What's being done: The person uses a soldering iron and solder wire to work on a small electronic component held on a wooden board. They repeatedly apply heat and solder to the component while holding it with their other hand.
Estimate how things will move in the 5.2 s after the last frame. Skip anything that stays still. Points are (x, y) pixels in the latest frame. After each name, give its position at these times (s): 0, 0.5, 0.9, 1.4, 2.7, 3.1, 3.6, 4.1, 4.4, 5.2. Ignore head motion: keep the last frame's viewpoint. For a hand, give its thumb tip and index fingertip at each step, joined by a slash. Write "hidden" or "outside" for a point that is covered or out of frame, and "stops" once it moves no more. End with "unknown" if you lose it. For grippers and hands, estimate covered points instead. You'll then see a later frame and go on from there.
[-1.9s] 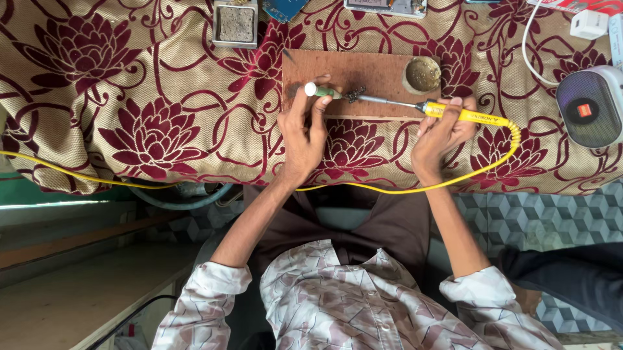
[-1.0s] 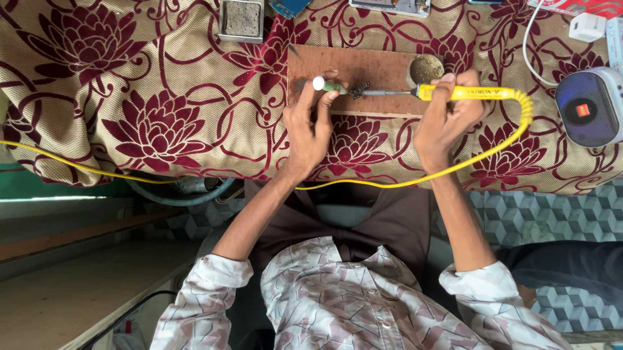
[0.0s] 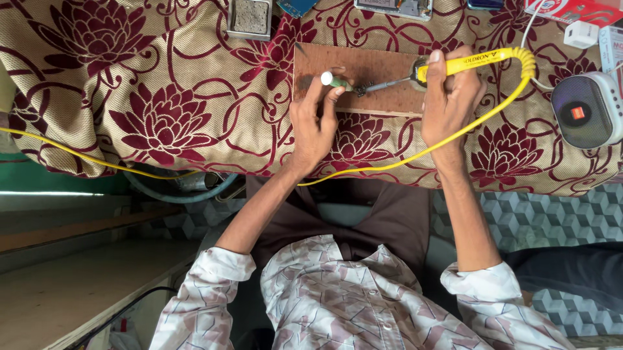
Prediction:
yellow soldering iron: (434, 70) (434, 84) (496, 105) (493, 118) (488, 119) stops
green screwdriver with white cap: (342, 84) (340, 84) (339, 81) (328, 82) (334, 85) (338, 87) (347, 78) (336, 79) (338, 85) (342, 90)
left hand: (337, 87)/(339, 69) (337, 86)/(341, 71) (335, 85)/(338, 68) (322, 86)/(324, 68) (328, 89)/(329, 78) (333, 94)/(333, 82) (333, 84)/(343, 71) (328, 85)/(333, 72) (329, 89)/(333, 76) (330, 94)/(338, 78)
right hand: (436, 58)/(434, 73) (431, 67)/(440, 89) (524, 105)/(506, 98) (509, 124)/(503, 111) (503, 118)/(496, 111) stops

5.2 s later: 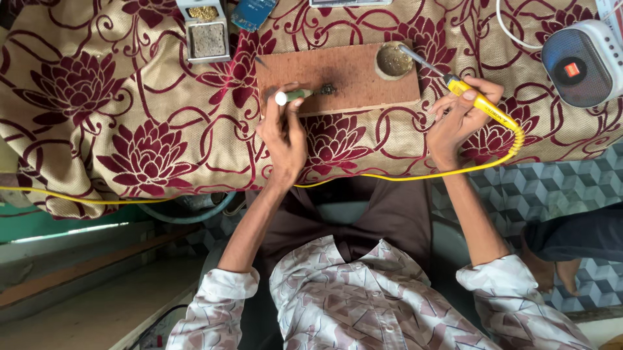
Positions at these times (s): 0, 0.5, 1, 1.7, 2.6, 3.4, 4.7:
yellow soldering iron: (462, 90) (453, 95) (475, 83) (429, 98) (424, 102) (426, 96) (420, 96)
right hand: (474, 91)/(469, 82) (462, 96)/(459, 85) (499, 86)/(479, 75) (432, 94)/(426, 88) (438, 100)/(434, 92) (433, 97)/(428, 87) (430, 94)/(423, 87)

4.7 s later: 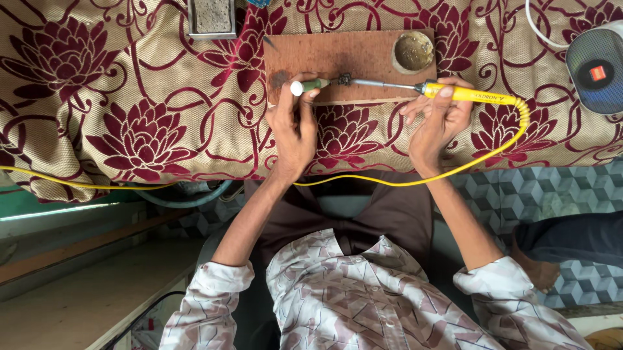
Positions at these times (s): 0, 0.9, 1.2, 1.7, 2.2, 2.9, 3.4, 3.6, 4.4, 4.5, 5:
right hand: (450, 91)/(442, 82) (443, 89)/(438, 80) (441, 88)/(437, 79) (440, 86)/(436, 77) (439, 85)/(437, 75) (438, 89)/(439, 76) (437, 90)/(434, 81) (436, 91)/(434, 80) (438, 95)/(433, 85) (439, 92)/(433, 84) (443, 92)/(435, 85)

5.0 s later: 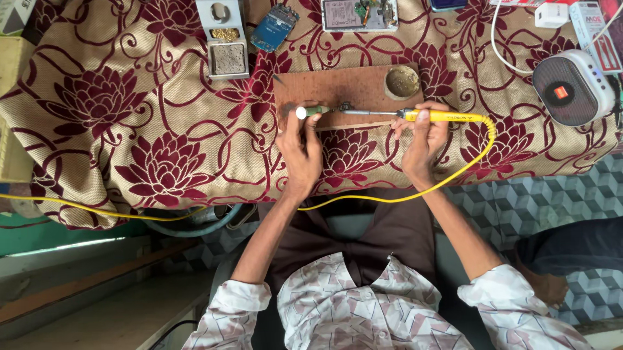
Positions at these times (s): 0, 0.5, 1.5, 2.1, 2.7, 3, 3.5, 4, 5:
yellow soldering iron: (417, 116) (417, 116) (418, 118) (418, 117) (450, 105) (471, 97) (462, 117) (467, 95) (485, 97)
green screwdriver with white cap: (317, 111) (317, 111) (318, 112) (317, 113) (317, 106) (308, 107) (302, 112) (306, 109) (308, 110)
left hand: (310, 115)/(313, 104) (308, 117)/(313, 103) (308, 119)/(309, 105) (308, 119)/(310, 105) (307, 114)/(311, 98) (305, 113)/(306, 101) stops
right hand: (426, 113)/(419, 107) (427, 114)/(419, 108) (427, 113)/(420, 108) (426, 115)/(420, 110) (461, 104)/(456, 98) (481, 99)/(478, 90) (469, 122)/(466, 111) (473, 97)/(465, 89) (507, 99)/(491, 88)

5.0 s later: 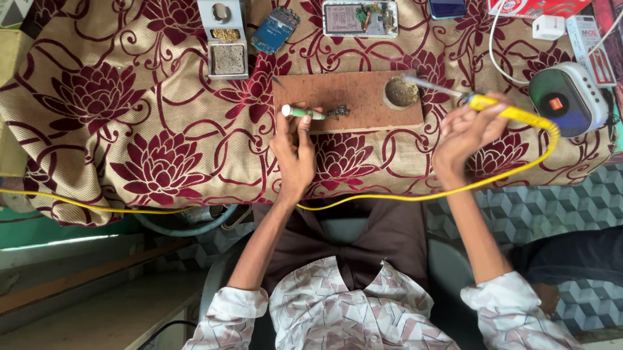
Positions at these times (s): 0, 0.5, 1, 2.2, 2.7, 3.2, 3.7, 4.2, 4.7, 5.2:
yellow soldering iron: (485, 104) (422, 135) (427, 137) (433, 134) (427, 133) (434, 120) (413, 120) (414, 120) (432, 123) (426, 122)
green screwdriver with white cap: (308, 114) (299, 109) (305, 102) (319, 119) (308, 109) (317, 104) (319, 105) stops
left hand: (304, 116)/(303, 106) (297, 114)/(294, 100) (302, 106)/(302, 96) (316, 123)/(313, 118) (302, 111)/(304, 103) (312, 107)/(315, 98) (315, 110)/(320, 97) (314, 111)/(319, 98) (314, 110)/(316, 98) (315, 113)/(319, 102)
right hand: (507, 107)/(490, 95) (436, 137)/(432, 127) (441, 143)/(438, 130) (448, 138)/(443, 126) (439, 131)/(434, 125) (446, 121)/(442, 113) (415, 121)/(419, 114) (416, 119)/(419, 112) (444, 123)/(440, 115) (436, 122)/(431, 115)

